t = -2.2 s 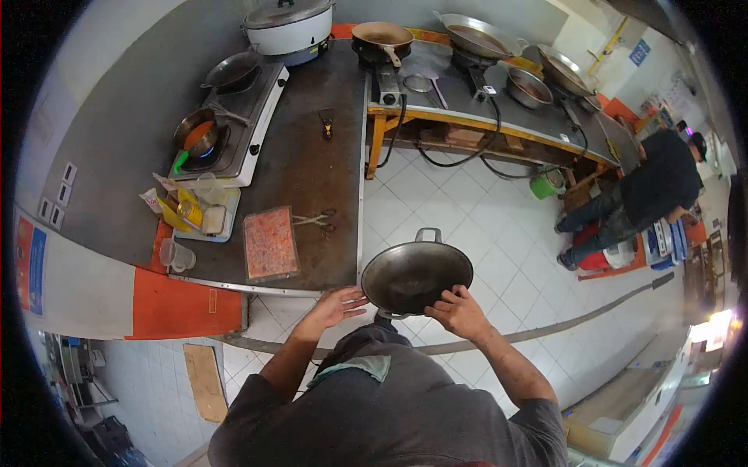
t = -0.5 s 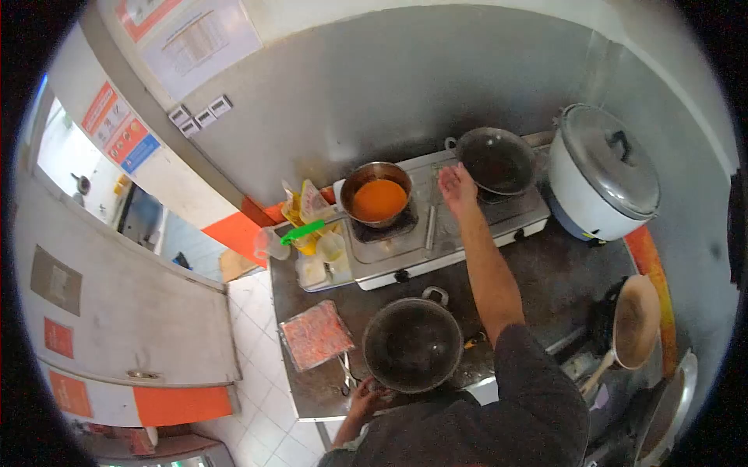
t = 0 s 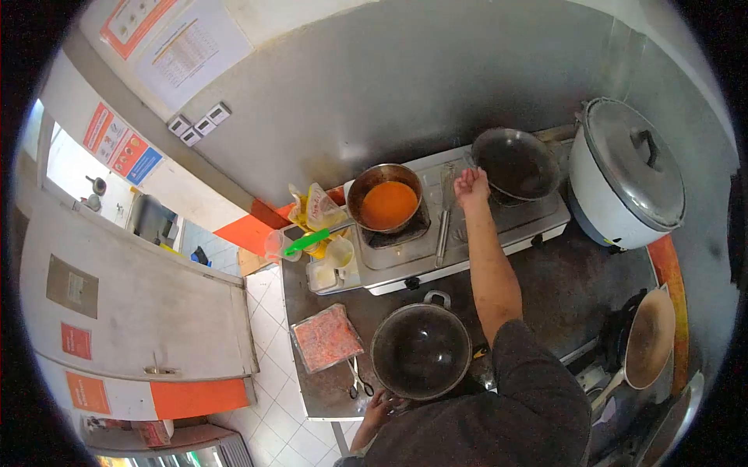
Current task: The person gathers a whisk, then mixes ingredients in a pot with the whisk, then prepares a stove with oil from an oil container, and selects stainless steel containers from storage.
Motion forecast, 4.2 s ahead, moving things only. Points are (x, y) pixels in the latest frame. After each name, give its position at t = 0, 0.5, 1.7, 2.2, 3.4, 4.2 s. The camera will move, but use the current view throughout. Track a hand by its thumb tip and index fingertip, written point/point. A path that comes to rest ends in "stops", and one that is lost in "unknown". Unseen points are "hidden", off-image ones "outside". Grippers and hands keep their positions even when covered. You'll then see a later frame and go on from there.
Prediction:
dark wok with used oil: (514, 165) (513, 164) (493, 403) outside (504, 448) hidden
left hand: (391, 403)/(388, 390) (389, 401)/(384, 386) (357, 391)/(364, 387) (353, 440)/(356, 435) (386, 461)/(387, 449) (444, 429)/(442, 413)
right hand: (480, 167)/(473, 169) (493, 183)/(494, 185) (463, 442)/(462, 435) outside (474, 464)/(479, 458) (560, 382)/(559, 376)

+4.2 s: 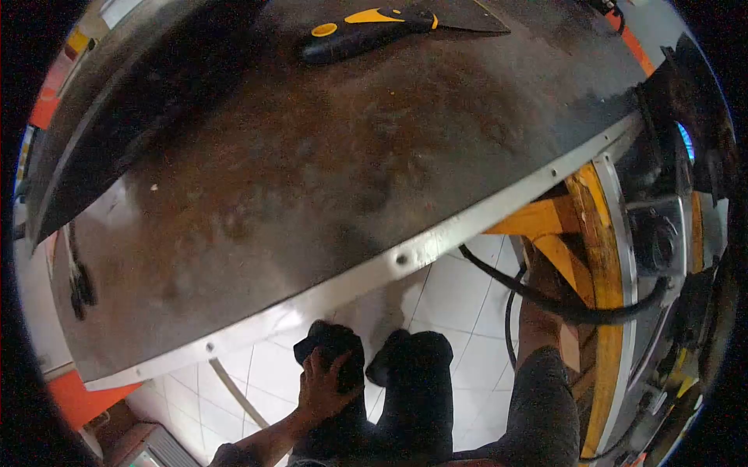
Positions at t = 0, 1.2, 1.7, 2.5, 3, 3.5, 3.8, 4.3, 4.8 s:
left hand: (362, 388)/(347, 353) (357, 420)/(333, 387) (309, 446)/(296, 431) outside outside (164, 415)/(170, 413) (154, 427)/(165, 429) (120, 396)/(130, 398) (92, 358)/(98, 358)
right hand: (552, 258)/(545, 249) (530, 295)/(512, 293) (478, 399)/(490, 383) outside outside unknown

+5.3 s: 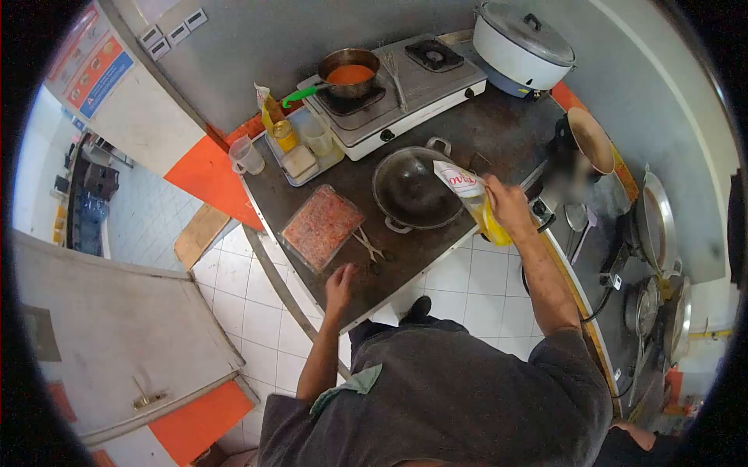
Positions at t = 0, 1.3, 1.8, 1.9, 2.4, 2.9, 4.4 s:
empty dark wok with two loop handles: (417, 187) (440, 117) (444, 53) (441, 48) (434, 44) stops
yellow and clear cooking oil pouch: (473, 201) (509, 127) (493, 60) (489, 56) (474, 47) (471, 43) (287, 58)
left hand: (348, 267)/(354, 269) (422, 144)/(426, 149) (447, 73)/(449, 78) (446, 68)/(449, 72) (443, 58)/(443, 61) (444, 59)/(445, 66) (361, 368)/(365, 364)
right hand: (485, 186)/(486, 181) (493, 92)/(492, 93) (486, 33)/(484, 33) (482, 30)/(480, 30) (466, 22)/(468, 23) (462, 18)/(462, 18) (318, 12)/(316, 24)

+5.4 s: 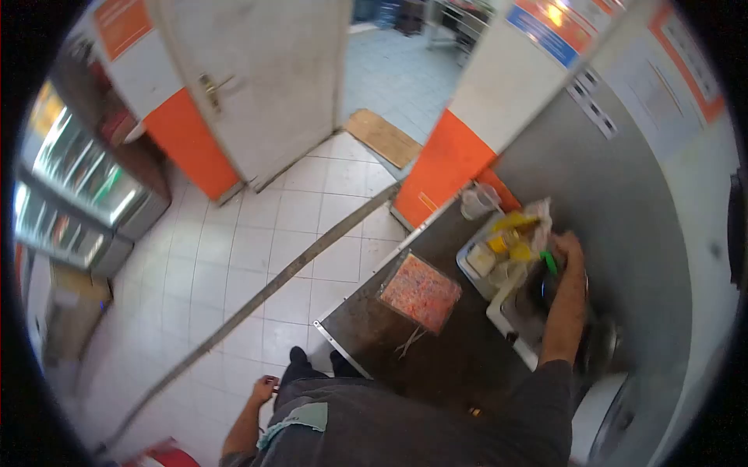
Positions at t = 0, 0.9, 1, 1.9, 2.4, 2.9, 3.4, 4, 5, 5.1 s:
yellow and clear cooking oil pouch: (526, 224) (535, 240) (535, 240) (535, 240) (535, 240) (535, 240) (535, 240) hidden hidden hidden
left hand: (276, 380)/(276, 380) (242, 346)/(236, 344) (233, 356)/(228, 355) (255, 337)/(249, 336) (245, 134)/(260, 135) (301, 103)/(312, 109) (303, 76)/(309, 80) (435, 40)/(438, 46) (549, 76)/(549, 83) (559, 84)/(559, 91)
right hand: (551, 231)/(560, 239) (551, 397)/(549, 393) (552, 396)/(551, 393) (523, 404)/(511, 394) (413, 315)/(417, 321) (402, 257)/(401, 259) (383, 77)/(386, 79) (451, 98)/(453, 101) (552, 123)/(558, 133) (549, 134)/(553, 145)

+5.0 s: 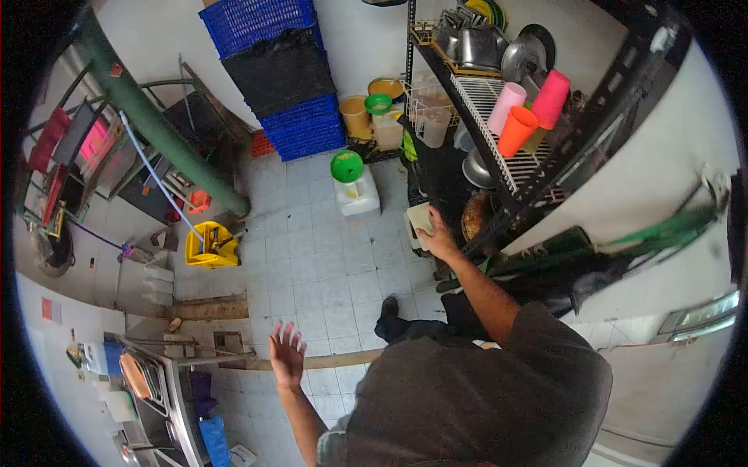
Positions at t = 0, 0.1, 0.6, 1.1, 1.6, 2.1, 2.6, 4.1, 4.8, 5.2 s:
deep stainless steel container: (480, 47) (480, 47) (480, 47) (480, 47) (483, 48) (468, 14) (444, 5) (455, 43) (449, 1) (413, 30)
long stainless steel container: hidden hidden hidden hidden hidden (476, 40) (475, 41) (466, 70) (471, 59) (474, 65)
left hand: (271, 338)/(283, 323) (271, 299)/(284, 286) (347, 196)/(357, 177) (440, 46)/(438, 31) (480, 35)/(473, 23) outside outside (438, 41)/(453, 28) (440, 4)/outside (398, 18)/(413, 18)
right hand: (417, 233)/(428, 209) (420, 227)/(428, 208) (413, 100)/(417, 88) (462, 50)/(478, 43) (475, 65)/(479, 69) (465, 36)/(473, 34) (476, 55)/(485, 49) (472, 74)/(471, 78) (474, 64)/(473, 66) (478, 71)/(477, 73)

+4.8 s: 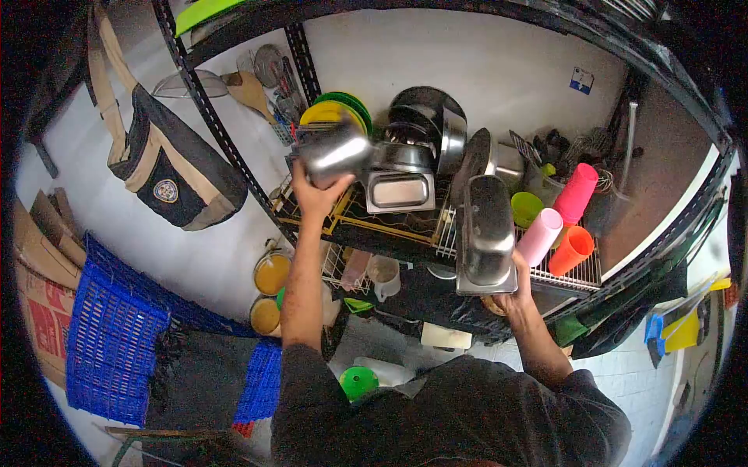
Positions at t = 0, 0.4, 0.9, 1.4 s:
deep stainless steel container: (333, 153) (330, 241) (355, 272) (397, 295)
long stainless steel container: (487, 235) (486, 234) (482, 194) (487, 211)
left hand: (343, 176)/(319, 158) (310, 252)/(310, 224) (343, 274)/(349, 245) (374, 319)/(382, 286)
right hand: (512, 244)/(495, 240) (511, 243)/(497, 240) (502, 209)/(491, 209) (514, 227)/(513, 210)

